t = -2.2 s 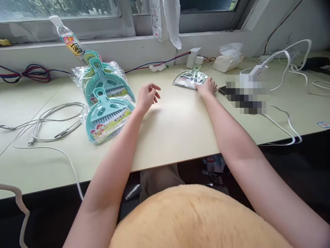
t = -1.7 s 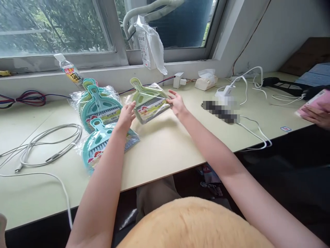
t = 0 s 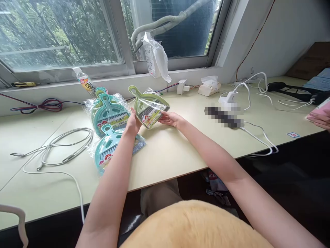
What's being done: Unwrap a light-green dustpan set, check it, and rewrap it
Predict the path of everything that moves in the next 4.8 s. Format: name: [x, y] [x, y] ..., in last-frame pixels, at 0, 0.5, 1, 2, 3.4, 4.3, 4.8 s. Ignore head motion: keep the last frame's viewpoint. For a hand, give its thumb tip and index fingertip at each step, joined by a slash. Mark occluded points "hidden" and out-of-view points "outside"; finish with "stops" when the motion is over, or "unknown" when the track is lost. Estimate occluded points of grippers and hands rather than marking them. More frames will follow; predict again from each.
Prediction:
light-green dustpan: [149, 107] [155, 106] [148, 107] [161, 103] [156, 122] [161, 124] [146, 123]
light-green brush with grey bristles: [150, 108] [156, 105] [149, 108] [162, 104] [157, 123] [163, 120] [185, 117]
clear plastic wrapper: [150, 106] [152, 104] [136, 103] [87, 116] [83, 134] stops
colourful printed paper label: [153, 105] [159, 110] [151, 110] [164, 105] [193, 111] stops
left hand: [132, 105]/[141, 105] [143, 108]/[150, 108] [120, 110]/[125, 105] [84, 115]/[56, 127] [148, 110]/[153, 114] [154, 108]/[157, 113] [134, 117]/[137, 121]
right hand: [160, 111]/[159, 114] [162, 111]/[163, 107] [159, 110]/[159, 107] [169, 107]/[170, 103] [157, 111]/[157, 108] [156, 115]/[158, 114] [180, 111]/[182, 109]

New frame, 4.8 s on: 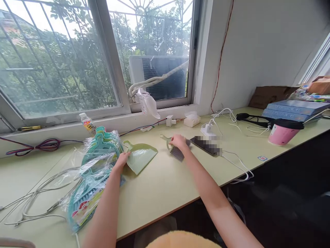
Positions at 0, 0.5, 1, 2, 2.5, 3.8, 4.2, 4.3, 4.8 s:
light-green dustpan: [140, 157] [142, 161] [160, 159] [155, 157] [156, 155] [137, 149] [141, 151] [141, 150] [145, 150]
light-green brush with grey bristles: [175, 149] [178, 148] [162, 156] [156, 155] [157, 153] [139, 148] [142, 149] [142, 150] [146, 150]
colourful printed paper label: [180, 143] [180, 143] [180, 143] [180, 143] [180, 143] [174, 142] [168, 143] [166, 143] [156, 134]
left hand: [130, 153]/[132, 156] [130, 154]/[130, 155] [137, 151]/[138, 154] [139, 156]/[143, 156] [141, 156]/[144, 157] [137, 150]/[133, 148] [139, 152]/[136, 149] [139, 152]/[136, 149] [141, 151]/[139, 147]
right hand: [170, 144]/[171, 142] [173, 145]/[174, 143] [156, 151]/[157, 150] [147, 155]/[148, 155] [148, 155]/[148, 154] [167, 145]/[167, 145] [160, 150]/[161, 147] [160, 149]/[160, 149] [155, 141]/[151, 137]

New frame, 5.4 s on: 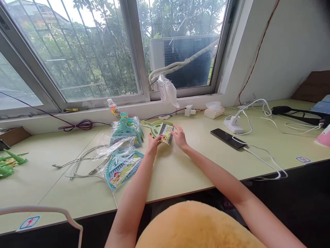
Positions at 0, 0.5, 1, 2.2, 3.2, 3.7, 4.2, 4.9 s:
light-green dustpan: [161, 131] [164, 129] [173, 126] [176, 124] [175, 126] [174, 131] [177, 134] [177, 132]
light-green brush with grey bristles: [162, 130] [164, 128] [174, 125] [177, 124] [176, 125] [175, 130] [177, 133] [177, 131]
clear plastic wrapper: [113, 149] [113, 149] [122, 148] [153, 130] [151, 136] [150, 136] [151, 132] [153, 124]
colourful printed paper label: [167, 133] [167, 131] [178, 127] [180, 126] [179, 127] [179, 130] [183, 134] [183, 132]
left hand: [162, 136]/[156, 131] [159, 132]/[157, 131] [139, 133]/[139, 131] [162, 139]/[167, 137] [152, 137]/[155, 133] [151, 140]/[152, 140] [149, 139]/[151, 139] [150, 133]/[151, 134]
right hand: [172, 131]/[172, 126] [171, 134]/[170, 132] [179, 130]/[179, 128] [182, 130]/[182, 128] [183, 130]/[182, 128] [183, 132]/[181, 130] [186, 131]/[185, 130] [186, 134]/[184, 132]

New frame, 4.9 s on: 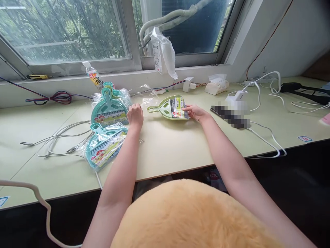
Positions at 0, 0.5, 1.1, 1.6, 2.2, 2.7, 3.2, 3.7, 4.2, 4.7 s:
light-green dustpan: [172, 109] [165, 104] [160, 105] [160, 105] [158, 106] [160, 104] [160, 103] [164, 101] [165, 100] [169, 99]
light-green brush with grey bristles: [172, 108] [165, 104] [160, 104] [160, 105] [158, 105] [161, 103] [161, 102] [165, 101] [166, 100] [170, 99]
clear plastic wrapper: [142, 97] [142, 93] [133, 95] [134, 93] [141, 99] [148, 96] [147, 97] [154, 97] [160, 94] [165, 96]
colourful printed paper label: [178, 108] [172, 106] [166, 108] [166, 107] [163, 109] [165, 106] [164, 106] [169, 106] [170, 107] [174, 105]
left hand: [140, 109]/[142, 110] [143, 107]/[147, 107] [133, 100]/[122, 96] [140, 105]/[126, 95] [147, 104]/[150, 103] [156, 106]/[160, 108] [151, 101]/[152, 101] [163, 110]/[158, 102] [165, 111]/[162, 100] [167, 105]/[166, 104]
right hand: [182, 111]/[180, 109] [174, 109]/[173, 106] [169, 111]/[168, 107] [169, 111]/[168, 107] [165, 112]/[164, 108] [167, 110]/[167, 107] [165, 109]/[167, 106] [170, 111]/[172, 108] [172, 104]/[174, 102] [174, 102]/[178, 100]

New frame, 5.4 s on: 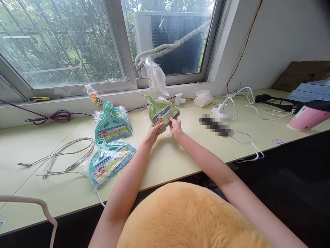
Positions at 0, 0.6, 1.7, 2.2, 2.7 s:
light-green dustpan: [162, 113] [159, 113] [150, 113] [156, 116] [155, 119]
light-green brush with grey bristles: [163, 113] [159, 113] [151, 113] [156, 115] [155, 117]
clear plastic wrapper: [161, 112] [158, 112] [149, 113] [155, 116] [154, 118]
colourful printed paper label: [166, 118] [161, 118] [154, 115] [158, 118] [157, 120]
left hand: [164, 122]/[163, 119] [162, 123]/[160, 119] [148, 126]/[149, 121] unknown
right hand: [168, 116]/[170, 113] [166, 116]/[167, 116] [176, 114]/[171, 109] [169, 115]/[168, 107] [168, 116]/[166, 115]

